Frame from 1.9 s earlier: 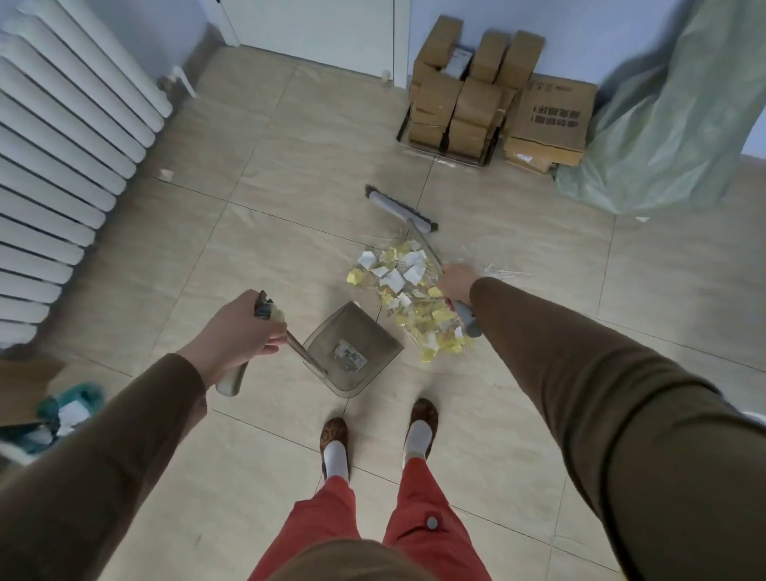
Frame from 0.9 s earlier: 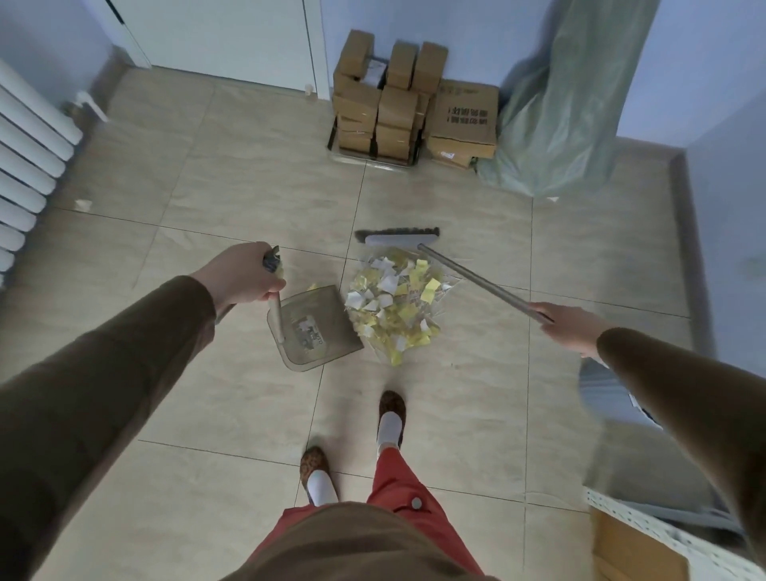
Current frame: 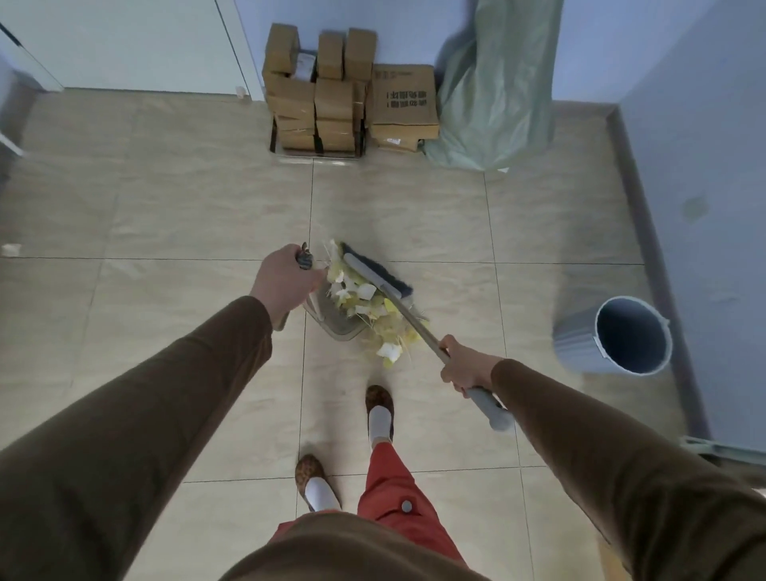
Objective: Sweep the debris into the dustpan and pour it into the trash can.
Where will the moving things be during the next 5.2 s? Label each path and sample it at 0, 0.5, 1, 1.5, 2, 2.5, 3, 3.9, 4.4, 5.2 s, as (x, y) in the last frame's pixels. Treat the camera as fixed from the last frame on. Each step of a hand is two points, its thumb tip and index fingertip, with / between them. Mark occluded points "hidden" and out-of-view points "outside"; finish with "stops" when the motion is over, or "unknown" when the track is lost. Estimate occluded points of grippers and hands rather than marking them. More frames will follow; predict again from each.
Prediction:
gray long-handled broom: (400, 305) (411, 287) (386, 310) (355, 352) (358, 371) (427, 382) (561, 467) (675, 544) stops
translucent long-handled dustpan: (339, 311) (339, 316) (337, 330) (330, 346) (301, 387) (305, 395) (488, 412) outside outside outside
pile of yellow and white paper scraps and plastic ties: (371, 308) (365, 310) (361, 313) (351, 338) (313, 396) (314, 382) (491, 391) outside outside (525, 473)
left hand: (320, 277)/(307, 277) (301, 277)/(291, 289) (308, 290)/(295, 303) (303, 307)/(296, 314) (257, 373)/(258, 369) (256, 395)/(255, 394) (416, 415)/(420, 403) (713, 465)/(747, 454) (661, 473)/(682, 471) (630, 468)/(662, 462)
right hand: (452, 373)/(440, 354) (514, 372)/(491, 345) (408, 369)/(406, 348) (401, 425)/(394, 399) (429, 450)/(421, 420) (481, 467)/(478, 436) (595, 502)/(604, 516) (696, 577)/outside outside outside

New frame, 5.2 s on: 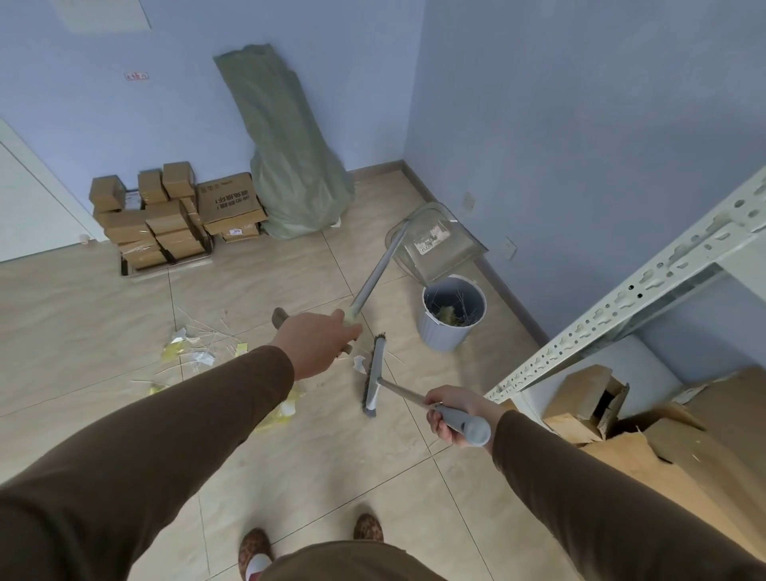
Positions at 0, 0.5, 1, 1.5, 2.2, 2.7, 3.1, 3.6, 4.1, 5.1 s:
gray long-handled broom: (397, 389) (396, 359) (397, 338) (289, 342) (281, 335) (277, 349) (276, 350) (260, 344) (257, 344) (311, 294)
translucent long-handled dustpan: (432, 244) (310, 278) (273, 354) (173, 440) (163, 413) (141, 456) (124, 543) (147, 482) (150, 463) (186, 429)
pile of yellow and white paper scraps and plastic ties: (197, 353) (197, 353) (197, 353) (263, 362) (283, 374) stops
left hand: (324, 340)/(350, 329) (277, 318)/(281, 305) (200, 342)/(209, 339) (46, 378)/(55, 377) outside outside outside outside outside (170, 319)/(165, 311)
right hand: (426, 406)/(434, 410) (424, 381)/(430, 385) (403, 371)/(397, 370) (313, 375)/(308, 377) (298, 367)/(299, 360) (302, 379)/(302, 376) (303, 378)/(304, 371) (293, 370)/(295, 362) (285, 366)/(288, 358) (336, 327)/(339, 320)

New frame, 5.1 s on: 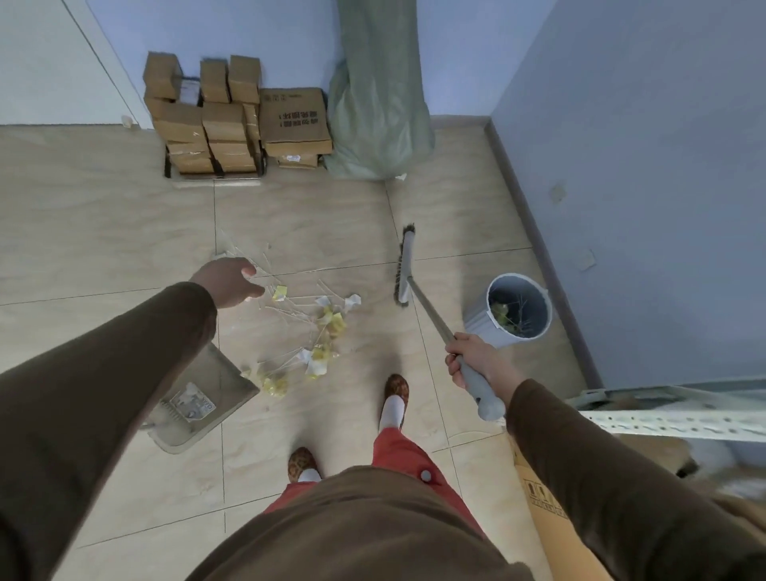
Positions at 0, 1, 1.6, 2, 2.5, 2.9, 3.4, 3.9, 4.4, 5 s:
gray long-handled broom: (423, 300) (541, 218) (453, 224) (437, 293) (551, 354) (611, 355) (542, 371) (394, 346) (367, 332) (298, 290)
left hand: (263, 291)/(253, 275) (416, 214)/(411, 211) (395, 237)/(393, 232) (365, 292)/(363, 286) (427, 324)/(421, 316) (443, 345)/(435, 335) (421, 369)/(413, 358) (341, 376)/(335, 363) (261, 368)/(259, 356) (217, 340)/(216, 334)
right hand: (447, 349)/(447, 338) (508, 219)/(502, 219) (464, 275)/(463, 266) (436, 333)/(436, 327) (598, 392)/(594, 400) (597, 386)/(598, 383) (508, 389)/(511, 385) (386, 374)/(383, 373) (357, 382)/(361, 375) (344, 335)/(349, 338)

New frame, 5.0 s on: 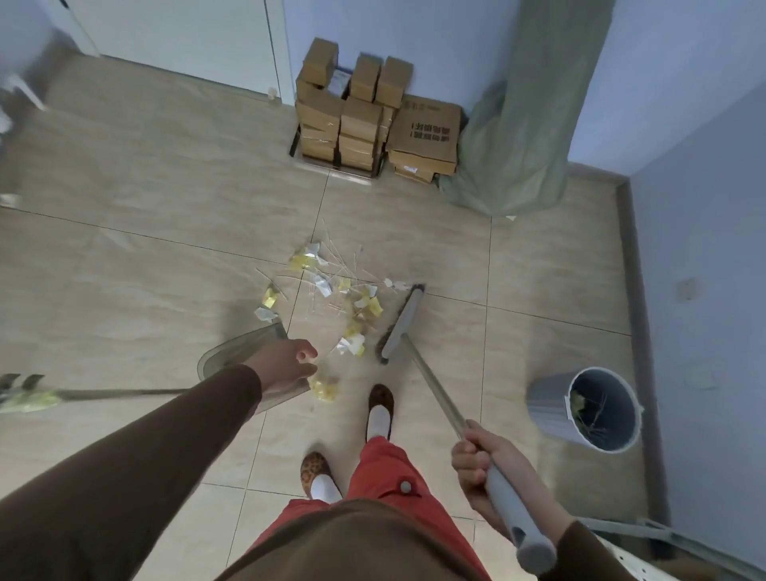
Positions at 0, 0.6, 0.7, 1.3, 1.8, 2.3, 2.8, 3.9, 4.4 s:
gray long-handled broom: (419, 361) (382, 168) (368, 160) (381, 240) (261, 224) (306, 257) (364, 259) (423, 385) (429, 406)
pile of yellow and white paper scraps and plastic ties: (353, 308) (353, 308) (353, 308) (345, 291) (328, 283) (323, 292) (329, 306) (399, 332) (393, 327)
left hand: (314, 369)/(313, 359) (320, 279)/(318, 276) (313, 279)/(312, 276) (294, 311)/(293, 309) (262, 346)/(262, 339) (251, 366)/(252, 358) (258, 370)/(262, 361) (319, 441)/(316, 429) (326, 425)/(323, 414)
right hand: (456, 433)/(462, 439) (408, 218)/(410, 212) (393, 203)/(394, 209) (495, 254)/(477, 249) (366, 251)/(343, 244) (412, 224)/(383, 232) (509, 277)/(485, 258) (485, 408)/(468, 398) (494, 419)/(474, 406)

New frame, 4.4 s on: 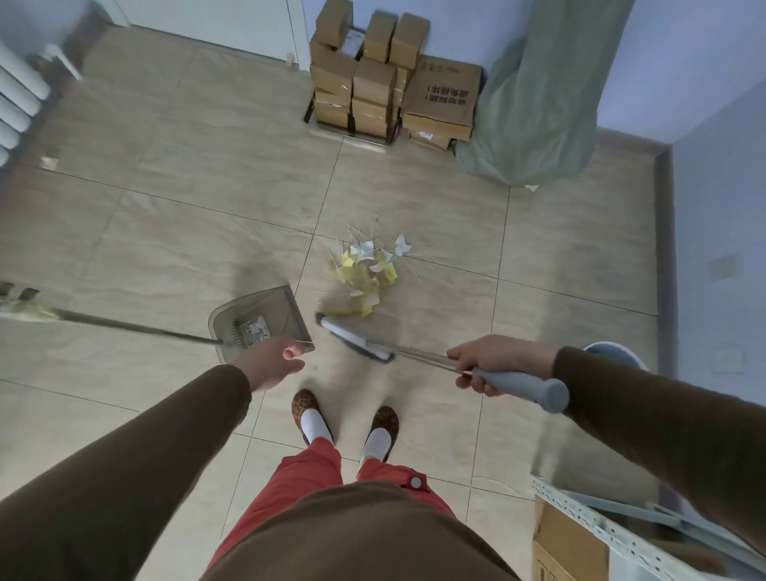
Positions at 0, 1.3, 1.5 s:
gray long-handled broom: (397, 349) (402, 239) (415, 226)
pile of yellow and white paper scraps and plastic ties: (365, 270) (363, 229) (359, 230)
left hand: (299, 363)/(299, 354) (290, 289)/(295, 285) (300, 275)/(305, 271)
right hand: (459, 363)/(445, 353) (414, 294)/(407, 286) (440, 285)/(436, 273)

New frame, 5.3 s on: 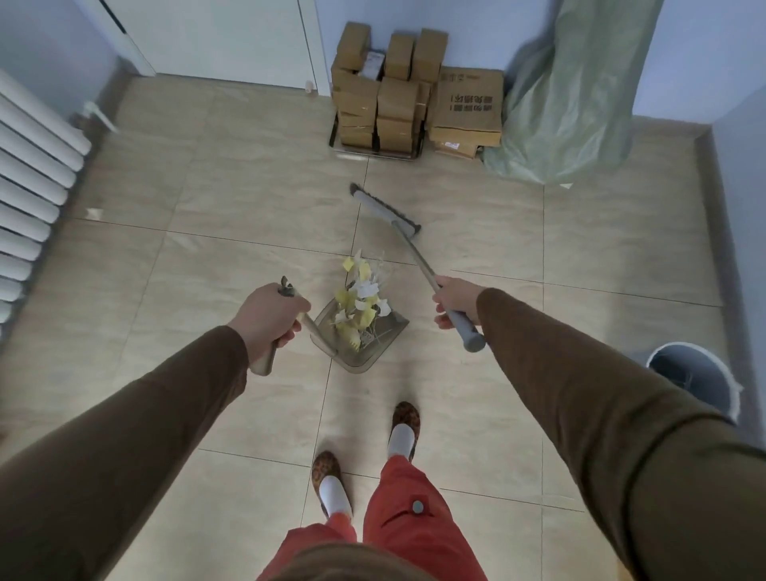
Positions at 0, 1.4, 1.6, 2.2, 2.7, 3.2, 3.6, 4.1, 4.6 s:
gray long-handled broom: (408, 242) (394, 376) (404, 389) (462, 426) (512, 482) (569, 495) (605, 548) (641, 580) outside
translucent long-handled dustpan: (358, 329) (343, 372) (341, 379) (340, 365) (394, 366) (660, 403) outside outside outside
pile of yellow and white paper scraps and plastic ties: (359, 303) (351, 340) (354, 342) (363, 317) (406, 309) (611, 328) outside outside outside
left hand: (302, 307)/(299, 309) (312, 328)/(309, 332) (296, 351)/(298, 347) (279, 373)/(284, 353) (321, 354)/(325, 339) (553, 395)/(554, 358) (750, 475)/outside (746, 532)/outside (708, 532)/(749, 541)
right hand: (439, 297)/(431, 283) (467, 457)/(451, 425) (496, 512)/(475, 467) outside/(524, 526) outside/(538, 552) outside/(591, 575) outside outside outside

